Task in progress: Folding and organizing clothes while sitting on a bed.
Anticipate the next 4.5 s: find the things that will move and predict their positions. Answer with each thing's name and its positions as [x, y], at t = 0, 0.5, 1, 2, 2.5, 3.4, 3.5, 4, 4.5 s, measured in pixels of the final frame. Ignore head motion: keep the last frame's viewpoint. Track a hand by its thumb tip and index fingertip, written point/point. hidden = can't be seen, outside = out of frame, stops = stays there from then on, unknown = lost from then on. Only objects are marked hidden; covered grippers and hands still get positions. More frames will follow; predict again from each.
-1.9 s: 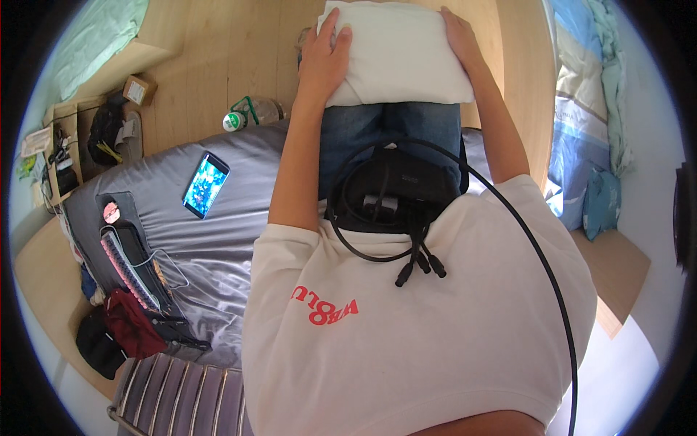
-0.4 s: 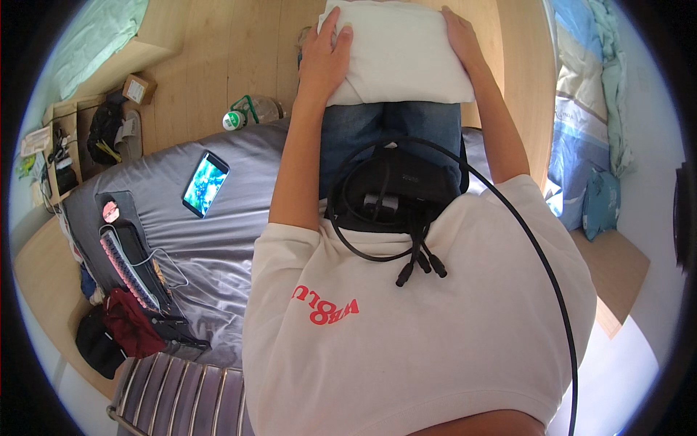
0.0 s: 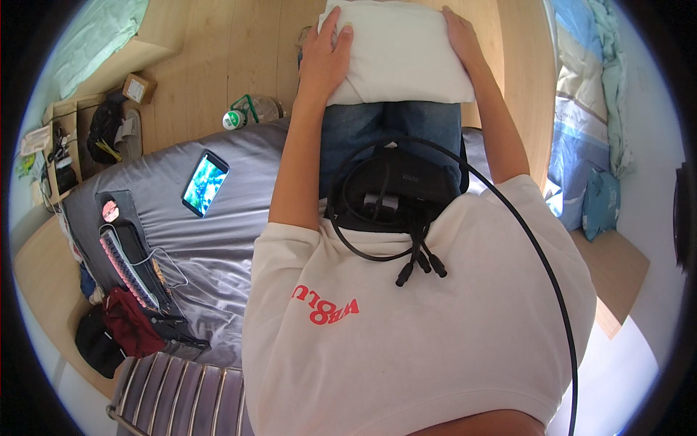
left hand: [348, 30]/[335, 9] [348, 30]/[335, 9] [348, 30]/[336, 9] [348, 29]/[336, 9] [348, 30]/[336, 9] [406, 48]/[393, 16] [409, 64]/[402, 29] [373, 99]/[368, 50] [362, 81]/[382, 55]
right hand: [446, 8]/[442, 15] [446, 8]/[443, 14] [446, 8]/[443, 14] [446, 9]/[443, 16] [446, 8]/[442, 15] [430, 35]/[433, 14] [409, 56]/[407, 28] [443, 97]/[451, 59] [439, 92]/[421, 56]

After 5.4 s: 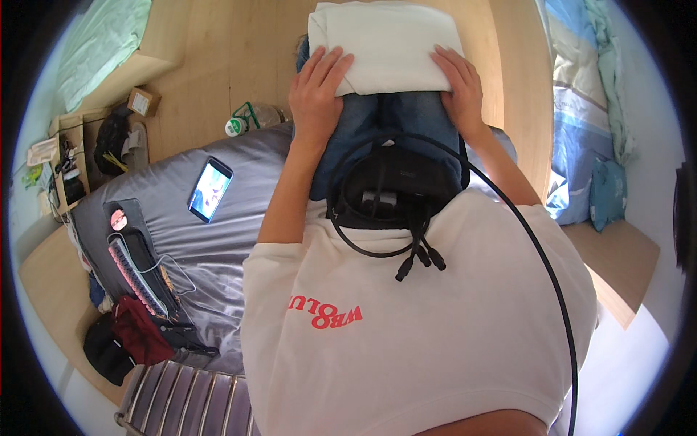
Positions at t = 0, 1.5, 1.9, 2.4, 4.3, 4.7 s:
right hand: [448, 84]/[433, 53] [440, 81]/[453, 61] stops

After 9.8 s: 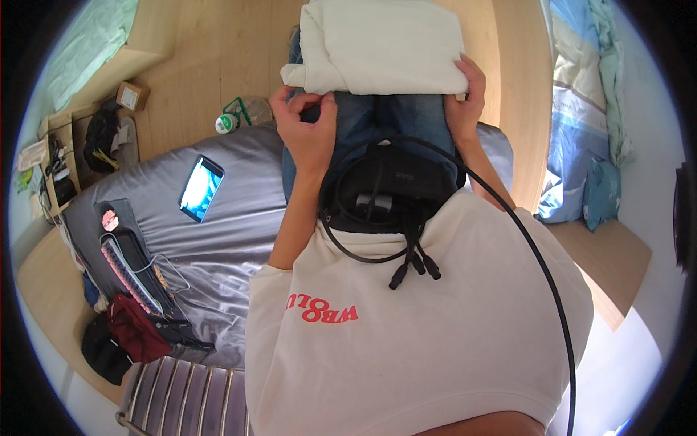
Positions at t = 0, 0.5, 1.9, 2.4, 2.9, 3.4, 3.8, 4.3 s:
folded white garment: [382, 47] [386, 46] [381, 38] [376, 37] stops
left hand: [334, 94]/[304, 83] [329, 85]/[348, 56] outside [360, 19]/outside [331, 21]/[308, 23] [324, 27]/[312, 31] [316, 32]/[311, 35] [308, 36]/[308, 36]
right hand: [448, 83]/[456, 62] [455, 83]/[457, 59] [452, 16]/outside [408, 15]/outside [444, 17]/[426, 26] [444, 21]/[431, 23] [429, 33]/[420, 10] [424, 34]/[415, 12]

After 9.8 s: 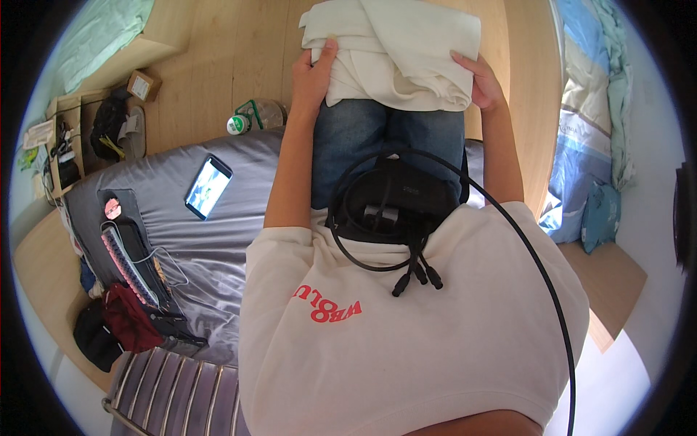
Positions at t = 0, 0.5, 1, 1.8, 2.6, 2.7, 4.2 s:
left hand: [332, 41]/[335, 50] [332, 40]/[334, 49] [333, 40]/[335, 48] [322, 53]/[327, 54] unknown

